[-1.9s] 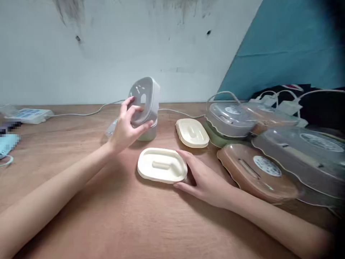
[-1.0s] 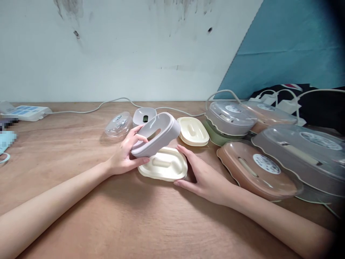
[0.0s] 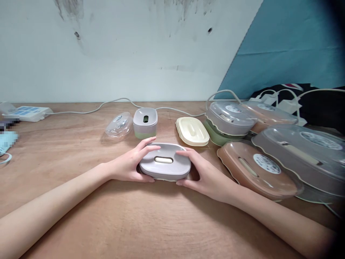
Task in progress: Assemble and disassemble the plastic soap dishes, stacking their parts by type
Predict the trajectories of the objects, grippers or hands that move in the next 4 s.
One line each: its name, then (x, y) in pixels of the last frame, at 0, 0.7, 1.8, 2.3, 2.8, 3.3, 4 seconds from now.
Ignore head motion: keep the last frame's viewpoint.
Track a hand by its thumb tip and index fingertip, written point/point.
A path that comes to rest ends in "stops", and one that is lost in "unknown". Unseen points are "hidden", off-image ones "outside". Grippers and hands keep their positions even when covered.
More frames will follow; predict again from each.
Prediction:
clear lid with sticker: (119, 124) (119, 124) (116, 114) (150, 132) (150, 132) (163, 157) (164, 158)
left hand: (151, 180)/(163, 148) (146, 148)/(150, 127) (122, 121)/(111, 108) (143, 153)/(145, 125) (143, 152)/(145, 126) (150, 177)/(165, 151) (150, 181)/(166, 157)
right hand: (177, 180)/(174, 154) (178, 179)/(175, 147) (178, 179)/(177, 147) (178, 181)/(179, 144) (177, 181)/(178, 144) (178, 180)/(181, 141) (180, 175)/(180, 149)

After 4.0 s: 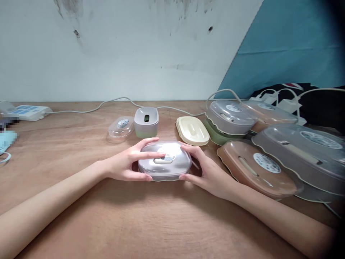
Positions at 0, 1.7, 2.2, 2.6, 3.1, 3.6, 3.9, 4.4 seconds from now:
lavender soap dish tray: (164, 163) hidden hidden (280, 163) stops
clear lid with sticker: (164, 157) hidden hidden (283, 151) stops

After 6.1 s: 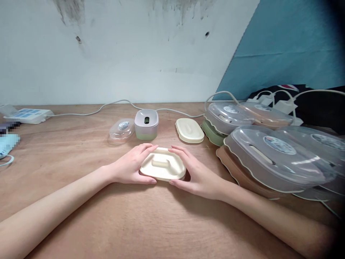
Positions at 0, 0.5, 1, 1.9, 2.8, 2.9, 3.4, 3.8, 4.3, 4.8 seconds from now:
lavender soap dish tray: (147, 122) (147, 122) (148, 120) (155, 136) (166, 158) stops
clear lid with sticker: (122, 129) (122, 129) (122, 129) (122, 129) (122, 129) (122, 129) (125, 129) (126, 130) (128, 129) (129, 129)
left hand: (155, 183)/(159, 147) (153, 179)/(161, 148) (155, 129)/(152, 121) (147, 159)/(151, 135) (149, 168)/(162, 165) (150, 170)/(162, 162) (135, 140)/(128, 128) (133, 135)/(126, 124) (135, 136)/(126, 125) (135, 137)/(127, 125)
right hand: (172, 181)/(167, 152) (175, 181)/(166, 152) (176, 182)/(167, 153) (180, 174)/(177, 144) (178, 173)/(179, 166) stops

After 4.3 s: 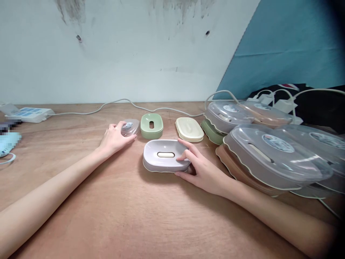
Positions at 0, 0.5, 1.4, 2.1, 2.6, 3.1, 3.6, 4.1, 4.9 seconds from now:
lavender soap dish tray: (167, 155) (167, 155) (167, 155) (164, 160) (164, 161) (164, 160) (163, 160) (163, 161) (192, 175)
clear lid with sticker: (128, 128) (129, 127) (148, 135) (164, 155) (164, 155) (164, 154) (163, 154) (163, 155) (192, 168)
left hand: (135, 135)/(127, 124) (135, 136)/(127, 124) (145, 155)/(142, 128) (152, 176)/(165, 153) (153, 175)/(165, 150) (155, 173)/(164, 148) (155, 172)/(165, 148) (153, 175)/(164, 150) (187, 137)/(185, 137)
right hand: (179, 171)/(179, 164) (178, 172)/(180, 164) (177, 171)/(180, 137) (175, 174)/(177, 136) (176, 174)/(176, 139) (179, 167)/(178, 140) (179, 170)/(177, 143) (177, 173)/(175, 144) (197, 197)/(191, 170)

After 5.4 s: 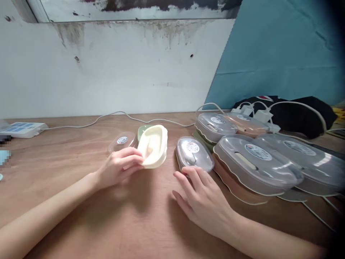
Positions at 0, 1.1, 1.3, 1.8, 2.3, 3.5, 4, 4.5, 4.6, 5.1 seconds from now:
lavender soap dish tray: (194, 158) (189, 145) stops
clear lid with sticker: (194, 151) (189, 139) stops
cream soap dish base: (153, 147) (163, 173) (163, 173) (162, 173) (161, 173) (168, 178) (161, 172) stops
green soap dish tray: (143, 132) (143, 132) (143, 132) (143, 132) (148, 138) (160, 168) (162, 172) stops
clear lid with sticker: (122, 142) (122, 142) (122, 142) (122, 142) (122, 142) (122, 142) (122, 142) (122, 144) (122, 144) (145, 149)
left hand: (140, 165)/(144, 165) (147, 189)/(156, 160) (147, 189)/(156, 160) (147, 187)/(156, 160) (149, 147)/(150, 135) (146, 189)/(152, 178) (145, 187)/(154, 182) (130, 152)/(124, 138) (129, 152)/(124, 140) (141, 164)/(141, 143)
right hand: (177, 185)/(174, 172) (171, 186)/(172, 154) (171, 186)/(171, 155) (172, 186)/(170, 158) (171, 186)/(169, 160) (173, 186)/(177, 148) (175, 188)/(175, 172) (176, 187)/(175, 176) (176, 187)/(175, 176) (175, 186)/(172, 154)

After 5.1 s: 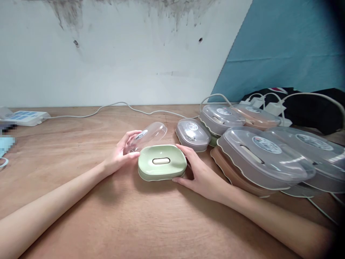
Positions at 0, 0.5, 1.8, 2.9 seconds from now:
cream soap dish base: (162, 163) (158, 164) (158, 165) (185, 129)
green soap dish tray: (162, 162) (158, 164) (158, 165) (185, 131)
clear lid with sticker: (146, 139) (155, 146) (158, 159) (185, 122)
left hand: (141, 153)/(142, 134) (145, 167)/(150, 141) (148, 181)/(155, 160) (144, 157)/(147, 137)
right hand: (175, 177)/(174, 146) (176, 176)/(173, 145) (174, 176)/(173, 149) (181, 145)/(190, 122)

